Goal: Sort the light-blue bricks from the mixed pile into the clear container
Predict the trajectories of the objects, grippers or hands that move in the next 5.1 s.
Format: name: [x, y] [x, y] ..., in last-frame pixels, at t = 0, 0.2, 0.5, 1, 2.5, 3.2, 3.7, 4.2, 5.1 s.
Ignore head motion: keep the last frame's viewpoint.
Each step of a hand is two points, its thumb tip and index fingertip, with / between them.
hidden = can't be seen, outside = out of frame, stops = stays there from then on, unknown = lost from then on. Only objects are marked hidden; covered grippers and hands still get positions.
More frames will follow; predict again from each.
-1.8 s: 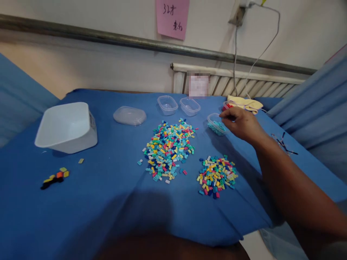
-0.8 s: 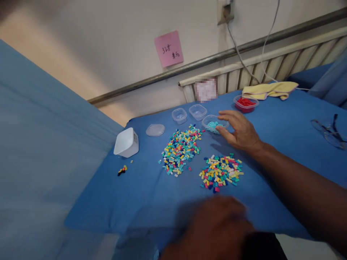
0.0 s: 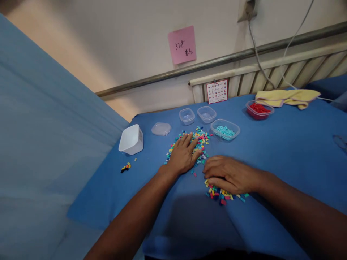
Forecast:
left hand: [200, 150]/[196, 137] [201, 143]/[198, 132] [203, 151]/[200, 137] [207, 153]/[203, 139] [208, 156]/[202, 139] [198, 154]/[193, 140] [207, 150]/[203, 137] [211, 156]/[207, 140] [211, 160]/[210, 144]
right hand: [208, 183]/[204, 184] [207, 189]/[199, 186] [215, 207]/[199, 185] [221, 199]/[206, 175] [224, 155]/[223, 160] [225, 154]/[228, 162] stops

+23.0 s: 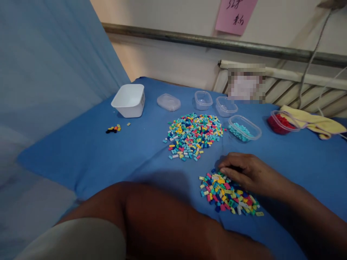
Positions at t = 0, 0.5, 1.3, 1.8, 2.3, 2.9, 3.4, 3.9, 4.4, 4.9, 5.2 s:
large pile of mixed bricks: [194, 134] [194, 134] [197, 130] [198, 131] [197, 131] [199, 132] [199, 132] [200, 134] [200, 132] [200, 132] [203, 132]
right hand: [222, 169]/[220, 172] [236, 156]/[229, 159] [233, 157]/[230, 166] [233, 157]/[230, 167] [233, 157]/[231, 166] [232, 157]/[232, 166] [233, 157]/[231, 165] [233, 157]/[231, 165] [234, 156]/[230, 164] [233, 156]/[229, 163] [234, 157]/[228, 160]

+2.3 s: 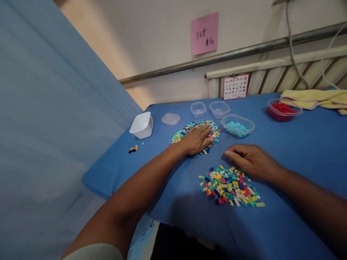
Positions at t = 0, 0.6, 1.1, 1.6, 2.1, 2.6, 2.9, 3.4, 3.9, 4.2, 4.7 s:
left hand: [213, 140]/[210, 128] [208, 150]/[207, 135] [216, 145]/[212, 131] [212, 142]/[208, 130] [214, 140]/[213, 128] [214, 145]/[213, 132] [208, 141]/[206, 129] [202, 153]/[204, 133] [195, 143]/[203, 139] [190, 138]/[197, 134] [188, 137]/[195, 133]
right hand: [226, 154]/[229, 163] [226, 154]/[230, 162] [227, 154]/[231, 162] [227, 153]/[230, 162] [227, 153]/[228, 161] [226, 153]/[227, 160] [227, 154]/[225, 157] [228, 159]/[214, 144] [226, 154]/[212, 144] [226, 151]/[213, 144] [225, 151]/[215, 147]

